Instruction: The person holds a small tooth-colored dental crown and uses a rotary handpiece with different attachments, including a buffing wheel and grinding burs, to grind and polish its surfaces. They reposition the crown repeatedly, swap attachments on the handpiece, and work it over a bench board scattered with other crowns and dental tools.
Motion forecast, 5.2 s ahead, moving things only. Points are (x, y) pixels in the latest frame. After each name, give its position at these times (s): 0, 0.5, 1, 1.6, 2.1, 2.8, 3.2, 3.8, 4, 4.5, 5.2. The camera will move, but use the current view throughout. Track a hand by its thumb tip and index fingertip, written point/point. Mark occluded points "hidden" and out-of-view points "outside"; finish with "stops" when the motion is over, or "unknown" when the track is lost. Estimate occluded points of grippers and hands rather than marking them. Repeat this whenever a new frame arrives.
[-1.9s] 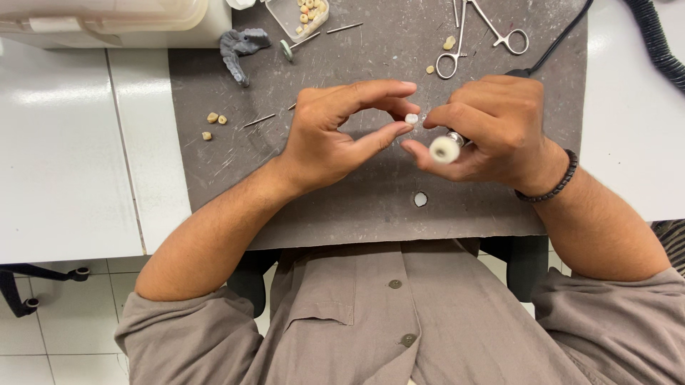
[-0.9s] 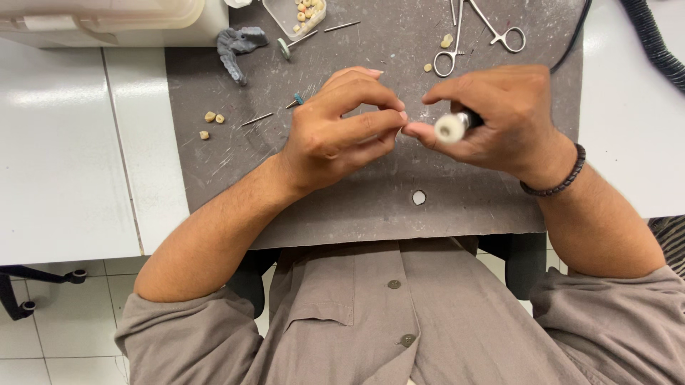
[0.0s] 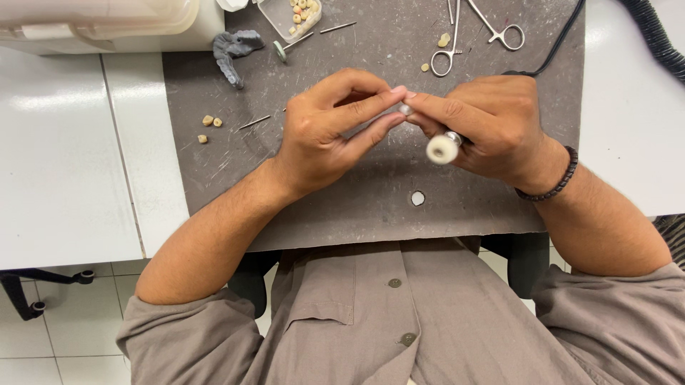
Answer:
small white dental crown: (405, 109) (404, 106) (398, 117) hidden hidden (386, 118) stops
black rotary handpiece: (473, 121) (467, 126) (470, 98) (460, 125) (469, 42) (476, 56) (464, 63) (468, 61) (462, 56) (425, 74) (423, 89)
white fluffy buffing wheel: (442, 150) (443, 141) (422, 96) (417, 152) hidden hidden hidden hidden hidden (330, 70) (309, 125)
left hand: (397, 119)/(404, 92) (397, 116)/(397, 100) (395, 132)/(388, 116) (450, 165)/(447, 115) (525, 37)/(500, 31) outside/(502, 41) outside/(480, 49) outside/(480, 40) outside/(466, 37) (340, 82)/(336, 79) (319, 124)/(302, 128)
right hand: (409, 119)/(410, 99) (405, 117)/(415, 98) (450, 106)/(449, 85) (421, 145)/(463, 93) (440, 62)/(462, 60) (446, 89)/(467, 87) (441, 101)/(452, 102) (531, 18)/(459, 97) (505, 23)/(450, 94) (420, 100)/(453, 93) (427, 117)/(481, 80)

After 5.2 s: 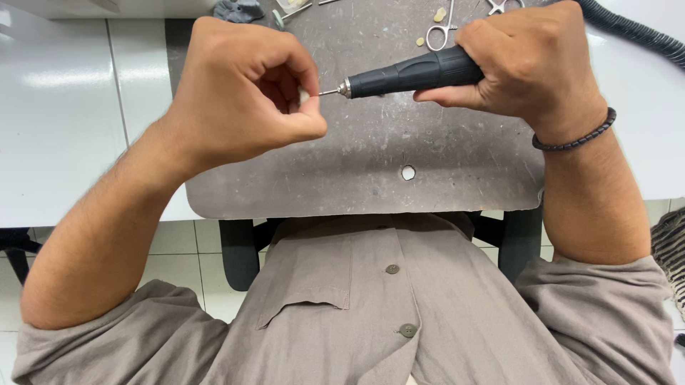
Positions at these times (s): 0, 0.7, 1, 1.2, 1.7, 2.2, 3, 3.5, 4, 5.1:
black rotary handpiece: (423, 73) (420, 75) (448, 42) (467, 21) (435, 47) (452, 18) (451, 8) (456, 6) (461, 8) (449, 9)
white fluffy buffing wheel: (305, 97) (295, 94) (268, 64) (255, 49) (268, 58) stops
blue polishing disc bur: (292, 72) (292, 72) (292, 72) (292, 72) (308, 16) outside hidden hidden hidden hidden
left hand: (316, 98)/(299, 101) (292, 88)/(278, 89) (217, 54)/(217, 48) (261, 77)/(266, 61) (307, 34)/(301, 16) outside outside outside outside outside
right hand: (425, 100)/(480, 65) (438, 99)/(488, 69) (519, 42)/(540, 31) (476, 61)/(507, 37) (435, 71)/(467, 56) (457, 52)/(471, 66) (466, 45)/(460, 63) (477, 34)/(455, 63) (477, 29)/(447, 62) (464, 26)/(439, 65)

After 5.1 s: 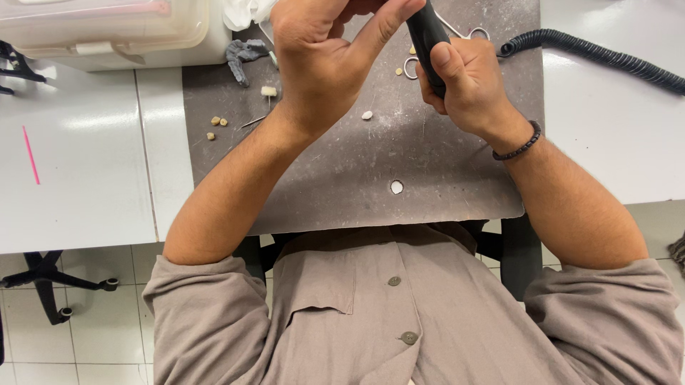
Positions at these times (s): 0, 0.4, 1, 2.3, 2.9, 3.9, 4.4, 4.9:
small white dental crown: (367, 114) (367, 114) (367, 114) hidden (396, 146) (403, 169) stops
black rotary handpiece: (429, 41) (428, 40) (437, 46) (471, 63) (463, 139) (474, 141) (474, 141) (479, 138)
blue polishing disc bur: hidden hidden hidden hidden (448, 150) (418, 184) (420, 181) (422, 176)
left hand: (411, 10)/outside (409, 8)/outside (434, 54)/(441, 6) (386, 131)/(390, 117) (393, 160)/(401, 141) (401, 186)/(406, 166) (399, 182)/(402, 161) (400, 183)/(401, 163)
right hand: (441, 54)/(427, 89) (441, 53)/(427, 90) (478, 35)/(431, 92) (453, 79)/(450, 63) (439, 131)/(438, 117) (389, 198)/(457, 171) stops

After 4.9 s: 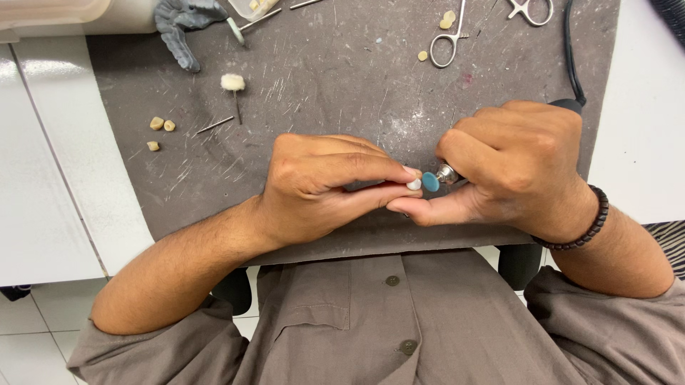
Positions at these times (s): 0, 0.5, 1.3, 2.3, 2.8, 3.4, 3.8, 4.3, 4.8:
small white dental crown: (414, 184) (415, 183) (410, 188) (416, 163) (415, 161) (372, 109) stops
black rotary handpiece: (505, 140) (507, 140) (489, 153) (491, 175) (483, 172) (467, 69) outside outside outside
blue polishing disc bur: (430, 182) (431, 179) (420, 189) (476, 193) (464, 190) (412, 45) hidden hidden hidden
left hand: (407, 195)/(410, 173) (405, 192)/(409, 171) (404, 195)/(403, 178) (402, 172)/(420, 150) (403, 169)/(419, 147) (408, 114)/(414, 76) outside outside outside
right hand: (394, 201)/(471, 171) (394, 197)/(468, 167) (390, 199)/(445, 176) (439, 145)/(465, 149) (434, 145)/(453, 148) (448, 77)/(496, 23) (453, 1)/outside (447, 19)/(461, 6) outside/(477, 41)

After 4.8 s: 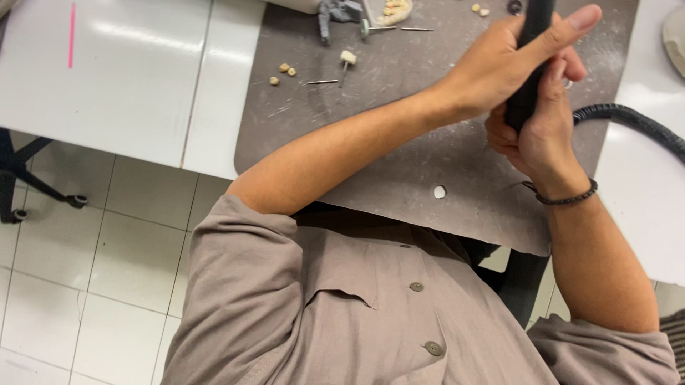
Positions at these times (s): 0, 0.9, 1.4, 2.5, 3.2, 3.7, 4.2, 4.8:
black rotary handpiece: (529, 62) (481, 90) (457, 98) (561, 120) (565, 117) (561, 135) (555, 139) (553, 140)
blue polishing disc bur: hidden (462, 24) (449, 27) (334, 28) hidden hidden hidden hidden
purple polishing disc bur: (515, 6) hidden hidden hidden hidden (522, 48) (534, 56) (527, 64)
left hand: (588, 32)/(567, 75) (526, 78)/(526, 102) (494, 93)/(495, 123) (332, 48)/(332, 46) unknown
right hand: (558, 70)/(510, 110) (482, 111)/(478, 109) (482, 118)/(446, 137) (537, 149)/(575, 142) (550, 139)/(571, 146) (549, 147)/(553, 147) (544, 153)/(548, 149) (541, 151)/(547, 146)

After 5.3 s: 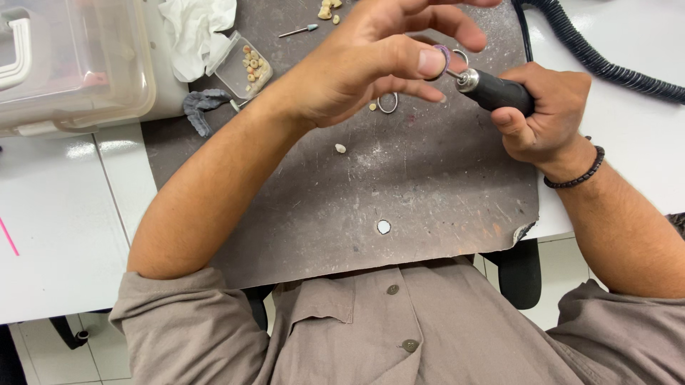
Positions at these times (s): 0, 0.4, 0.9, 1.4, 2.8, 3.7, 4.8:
small white dental crown: (340, 148) (340, 148) (340, 148) (354, 150) hidden (396, 198) (400, 206)
black rotary handpiece: (501, 94) (508, 95) (556, 74) (576, 48) (498, 106) (488, 163) (493, 163)
purple polishing disc bur: (442, 60) (474, 57) (567, 18) hidden (471, 97) (429, 220) (418, 223)
left hand: (431, 66)/(472, 7) (456, 70)/outside (380, 85)/(400, 40) (353, 162)/(359, 148) (368, 163)/(371, 146) (381, 215)/(387, 191) (386, 221)/(393, 200)
right hand: (491, 115)/(498, 97) (499, 114)/(504, 100) (553, 111)/(529, 89) (564, 104)/(560, 77) (468, 113)/(470, 95) (402, 229)/(464, 191) (399, 228)/(476, 200)

